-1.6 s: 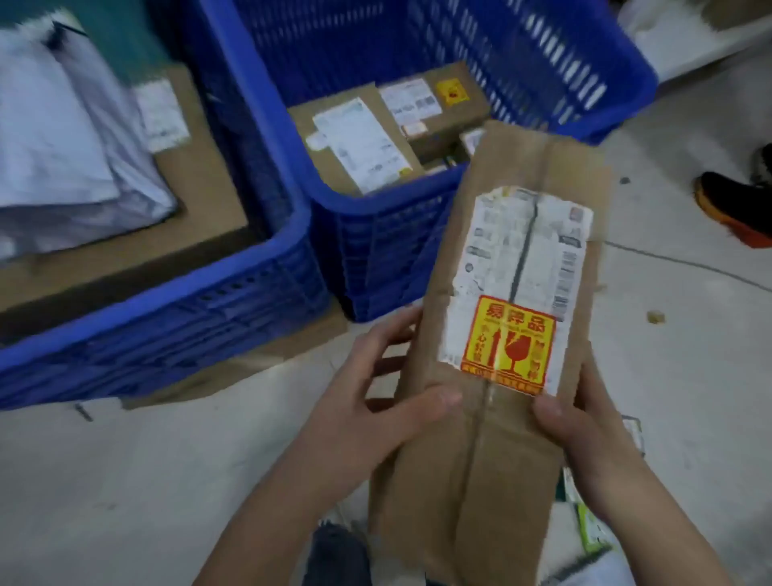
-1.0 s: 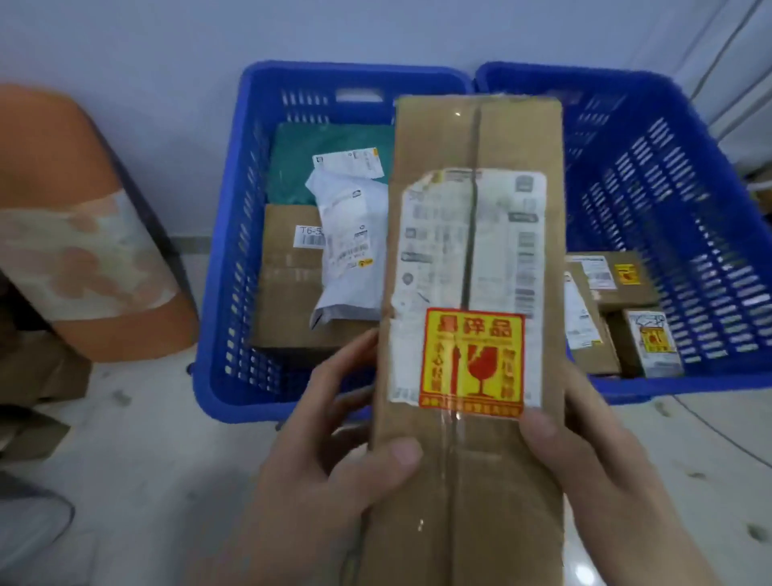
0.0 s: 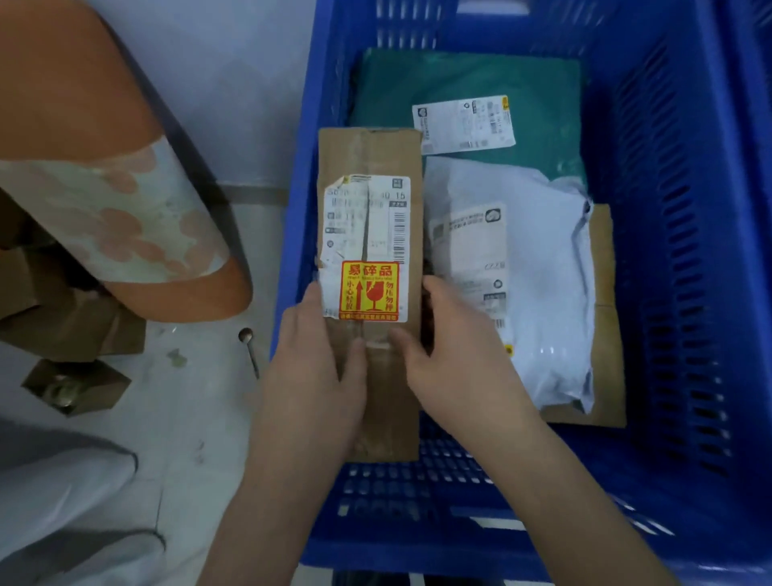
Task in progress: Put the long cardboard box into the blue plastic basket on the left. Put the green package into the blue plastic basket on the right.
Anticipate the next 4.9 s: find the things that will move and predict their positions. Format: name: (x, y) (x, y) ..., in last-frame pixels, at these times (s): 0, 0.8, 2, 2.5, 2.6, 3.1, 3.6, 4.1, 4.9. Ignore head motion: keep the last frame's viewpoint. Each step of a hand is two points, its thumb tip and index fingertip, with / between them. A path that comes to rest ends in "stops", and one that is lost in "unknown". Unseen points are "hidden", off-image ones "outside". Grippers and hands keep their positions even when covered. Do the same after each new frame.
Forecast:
long cardboard box: (369, 294) (436, 316) hidden hidden hidden hidden hidden hidden hidden
left hand: (362, 333)/(336, 267) (722, 402)/(694, 332) outside outside outside outside outside outside outside
right hand: (388, 319)/(391, 287) outside outside outside outside outside outside outside outside

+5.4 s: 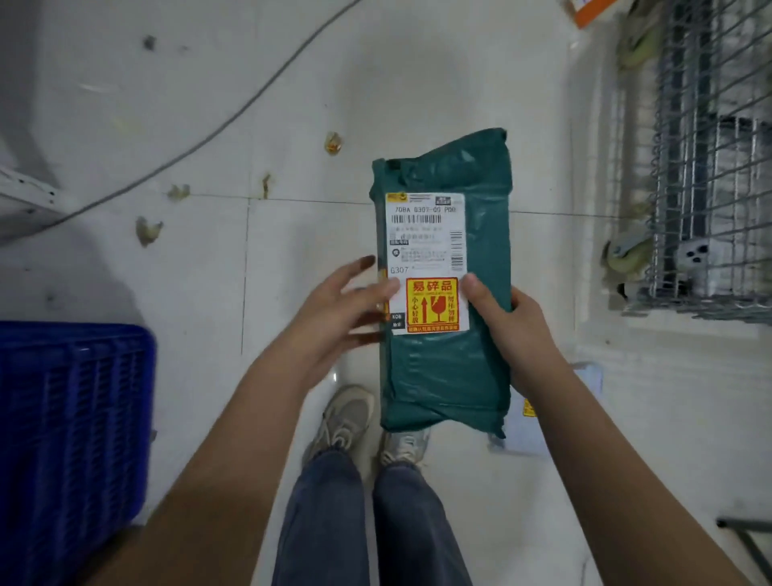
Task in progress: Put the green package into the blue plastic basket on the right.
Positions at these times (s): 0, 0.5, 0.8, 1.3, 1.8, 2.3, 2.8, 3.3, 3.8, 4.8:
dark green package with fragile sticker: (444, 288) (297, 269) outside hidden hidden outside outside outside outside outside
left hand: (399, 280)/(379, 258) (228, 283)/(227, 250) outside unknown
right hand: (461, 279)/(454, 285) (284, 254)/(304, 262) outside unknown

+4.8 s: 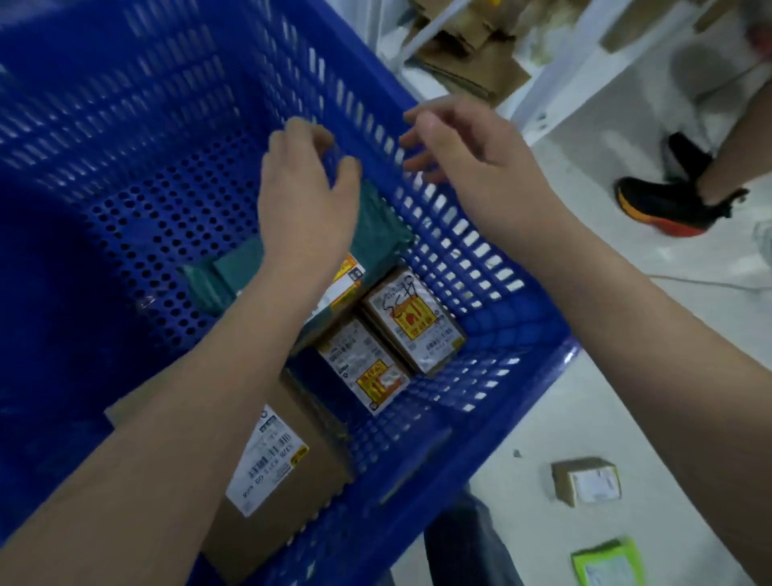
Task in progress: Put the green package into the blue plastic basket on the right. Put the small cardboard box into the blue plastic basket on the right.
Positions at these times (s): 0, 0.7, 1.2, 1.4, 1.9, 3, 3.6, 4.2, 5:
small cardboard box with white label: (587, 482) (587, 482) (587, 482) (587, 482) (594, 485) (764, 491) outside (394, 334) (369, 361)
left hand: (342, 150)/(326, 137) (712, 476)/(672, 456) (656, 512)/(628, 492) (608, 491)/(590, 475) (593, 482)/(580, 472) outside/(720, 468) outside/(707, 387) (395, 342)/(384, 328) (362, 379)/(362, 374)
right hand: (421, 120)/(401, 125) (736, 532)/(717, 540) (657, 562)/(642, 568) (607, 519)/(604, 526) (588, 497)/(583, 499) (769, 541)/(753, 499) outside/(767, 398) (419, 326)/(400, 301) (396, 355)/(396, 346)

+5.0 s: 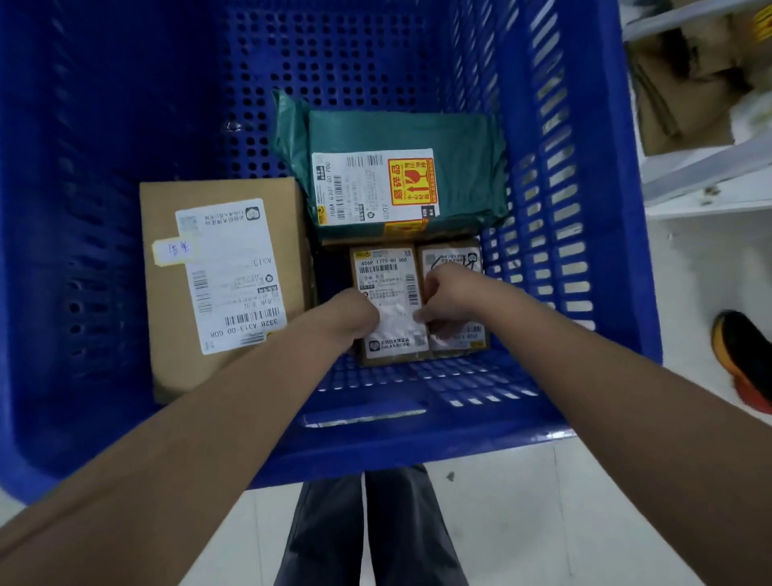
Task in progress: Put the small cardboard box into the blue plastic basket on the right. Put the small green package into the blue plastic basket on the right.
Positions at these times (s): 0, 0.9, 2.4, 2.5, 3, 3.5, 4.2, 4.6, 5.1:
small cardboard box with white label: (390, 303) (417, 309) stops
left hand: (372, 315)/(374, 312) (508, 171)/(520, 177) outside outside outside outside outside outside outside
right hand: (416, 316)/(421, 308) (670, 241)/(676, 237) outside outside outside outside outside outside outside

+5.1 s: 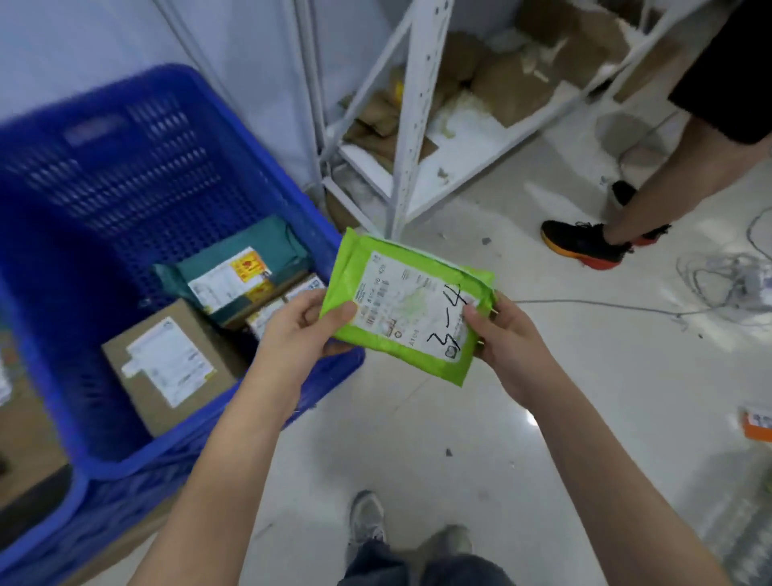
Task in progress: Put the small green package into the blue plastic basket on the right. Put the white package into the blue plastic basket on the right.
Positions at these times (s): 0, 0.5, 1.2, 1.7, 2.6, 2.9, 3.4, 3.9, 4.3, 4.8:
small lime green package: (408, 306) (284, 296) (295, 317) (293, 327) stops
left hand: (349, 306)/(351, 296) (254, 328)/(256, 317) (287, 343)/(278, 350) (271, 274)/(284, 280) (521, 566)/(515, 532) outside outside outside outside outside
right hand: (462, 308)/(453, 291) (321, 278)/(311, 267) (318, 315)/(333, 294) (341, 244)/(334, 235) outside outside outside outside outside outside

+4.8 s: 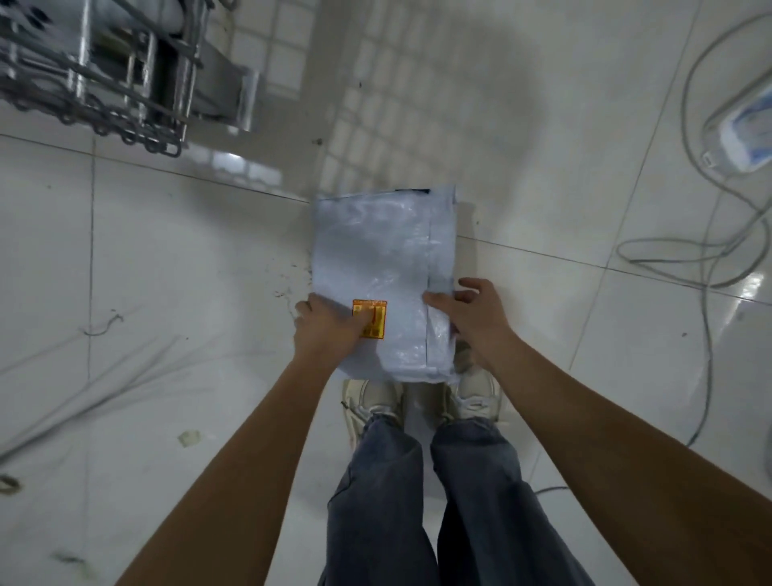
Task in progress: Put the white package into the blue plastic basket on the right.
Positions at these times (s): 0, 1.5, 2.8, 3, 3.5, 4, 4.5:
white package with fragile sticker: (384, 285) hidden hidden hidden hidden hidden outside

